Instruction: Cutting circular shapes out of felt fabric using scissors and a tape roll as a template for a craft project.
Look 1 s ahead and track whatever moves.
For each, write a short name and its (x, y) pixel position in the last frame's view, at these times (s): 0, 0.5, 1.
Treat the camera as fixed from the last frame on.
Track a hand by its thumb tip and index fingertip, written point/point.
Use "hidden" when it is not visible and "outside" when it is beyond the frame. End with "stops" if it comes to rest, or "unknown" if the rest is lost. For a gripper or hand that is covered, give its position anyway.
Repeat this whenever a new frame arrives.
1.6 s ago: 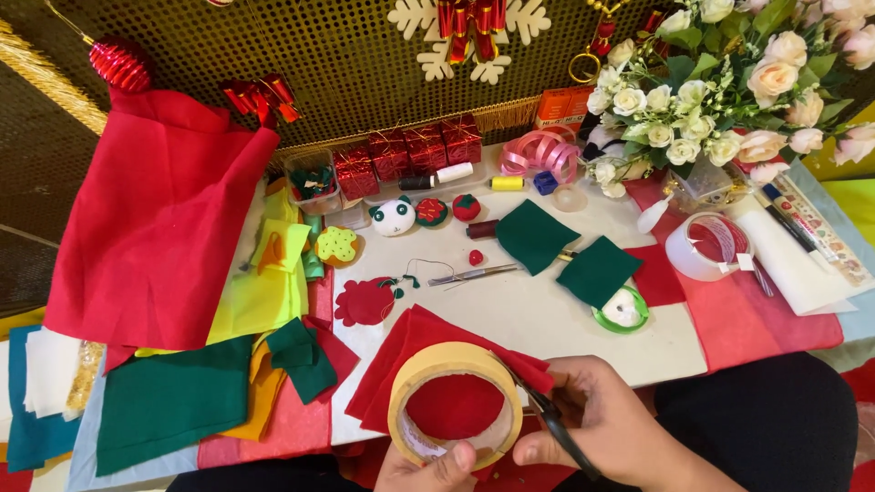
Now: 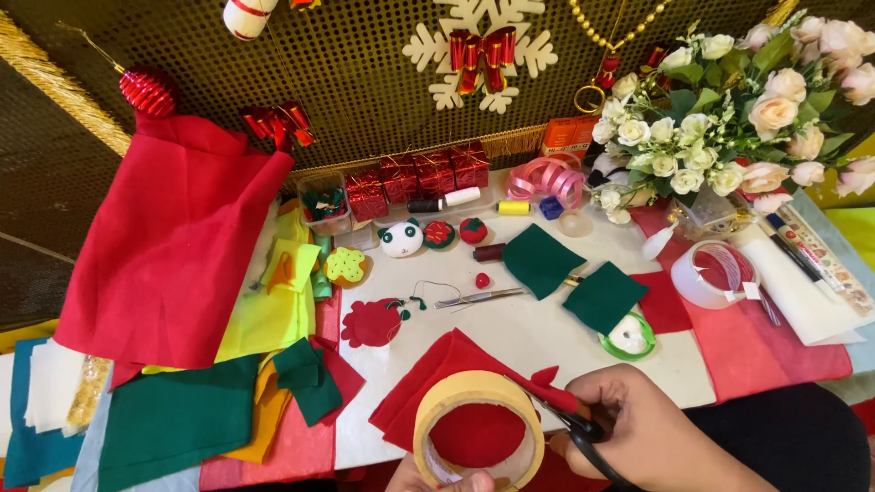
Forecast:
right hand: (547, 444)/(565, 449) (547, 440)/(559, 448) (554, 437)/(534, 429)

